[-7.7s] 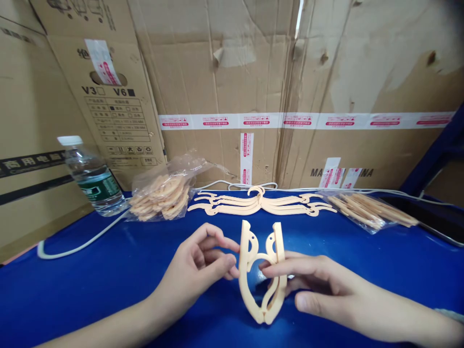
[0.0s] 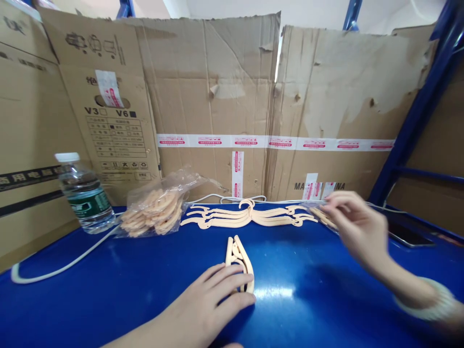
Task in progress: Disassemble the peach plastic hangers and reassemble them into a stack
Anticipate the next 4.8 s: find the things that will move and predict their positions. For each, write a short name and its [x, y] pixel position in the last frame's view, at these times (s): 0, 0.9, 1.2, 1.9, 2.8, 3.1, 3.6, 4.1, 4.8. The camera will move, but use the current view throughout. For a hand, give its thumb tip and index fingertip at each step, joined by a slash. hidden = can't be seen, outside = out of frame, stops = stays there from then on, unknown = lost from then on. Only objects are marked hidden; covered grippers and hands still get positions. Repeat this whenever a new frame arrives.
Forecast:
peach folding plastic hanger: [252, 218] [258, 226] [260, 220] [261, 224] [253, 231] [251, 226] [254, 230] [263, 286] [255, 275]
left hand: outside/[260, 303] [239, 328]/[254, 291] [231, 308]/[247, 283] [220, 257]/[211, 226] [223, 249]/[226, 251] [223, 248]/[226, 247] [222, 249]/[225, 244] [226, 253]/[226, 243] [228, 266]/[224, 261]
right hand: [331, 204]/[331, 208] [292, 233]/[290, 235] [293, 232]/[295, 236] [300, 240]/[294, 238] [318, 245]/[302, 242] [307, 243]/[295, 232] [303, 241]/[296, 230] [298, 244]/[298, 232] [286, 297]/[266, 268]

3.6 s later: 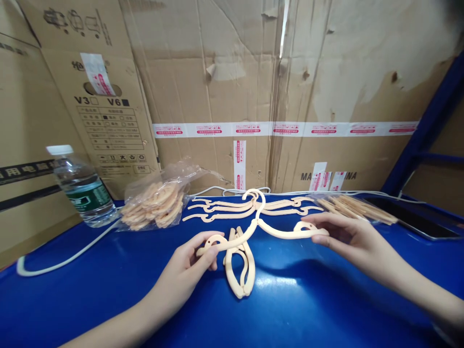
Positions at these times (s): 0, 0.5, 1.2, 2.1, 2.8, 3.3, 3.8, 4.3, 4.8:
peach folding plastic hanger: [257, 223] [267, 285] [258, 273] [265, 262] [267, 262] [275, 259] [269, 258] stops
left hand: [222, 243]/[226, 237] [226, 249]/[227, 237] [229, 262]/[224, 257] [240, 307]/[248, 248] [240, 311]/[246, 243] [232, 303]/[252, 257] [230, 301]/[255, 262] stops
right hand: [312, 235]/[303, 223] [307, 239]/[306, 226] [293, 297]/[270, 265] [295, 287]/[274, 263] [297, 277]/[271, 256] [289, 272]/[274, 252] [304, 250]/[313, 265] [304, 242]/[309, 257] [304, 239]/[311, 256]

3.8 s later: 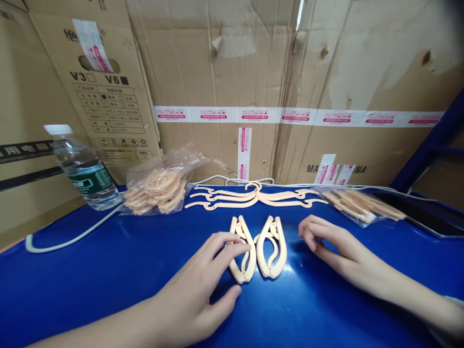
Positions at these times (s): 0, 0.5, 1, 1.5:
right hand: [308, 242]/[317, 256] [308, 233]/[313, 248] [308, 231]/[315, 247] [321, 220]/[327, 230]

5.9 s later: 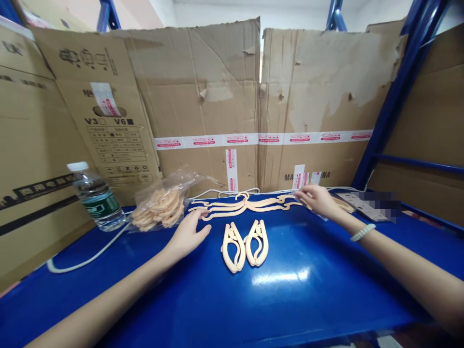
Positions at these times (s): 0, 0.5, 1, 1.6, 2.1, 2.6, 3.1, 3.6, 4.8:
peach folding plastic hanger: [246, 208] [246, 206] [247, 200] [248, 195] [239, 209] [239, 207] [242, 210] [243, 231] [246, 234]
left hand: [210, 224]/[211, 213] [213, 229]/[217, 221] [213, 231]/[218, 226] [210, 227]/[202, 208] [216, 228]/[221, 221] [217, 228]/[220, 224] [220, 228]/[220, 222] [221, 226]/[215, 219] [236, 245]/[239, 233]
right hand: [296, 193]/[299, 199] [282, 211]/[274, 206] [282, 211]/[282, 215] [287, 211]/[281, 209] [284, 220]/[272, 216] [293, 214]/[273, 212] [276, 216]/[271, 211] [274, 215]/[268, 215] [264, 253]/[250, 232]

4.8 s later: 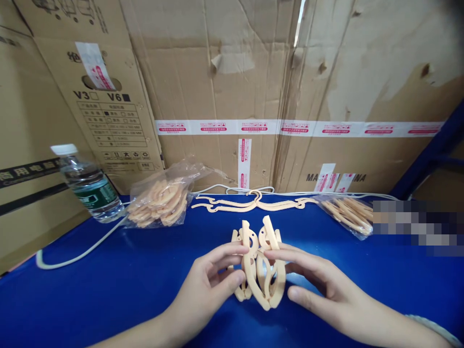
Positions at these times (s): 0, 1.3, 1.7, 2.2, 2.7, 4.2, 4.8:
peach folding plastic hanger: [239, 265] [240, 258] [233, 248] [233, 249] [232, 242] stops
peach folding plastic hanger: [271, 266] [269, 260] [260, 246] [258, 243] stops
peach folding plastic hanger: [264, 265] [299, 262] [286, 248] [282, 243] stops
left hand: [248, 272]/[252, 253] [252, 326]/[275, 288] [253, 341]/[266, 272] [235, 284]/[249, 247] [228, 264]/[243, 250] [247, 325]/[269, 275] [223, 250]/[229, 242]
right hand: [288, 293]/[267, 255] [309, 293]/[285, 243] [293, 273]/[277, 241] [292, 264]/[279, 237] [293, 268]/[275, 249] [289, 288]/[266, 252] [305, 238]/[313, 245]

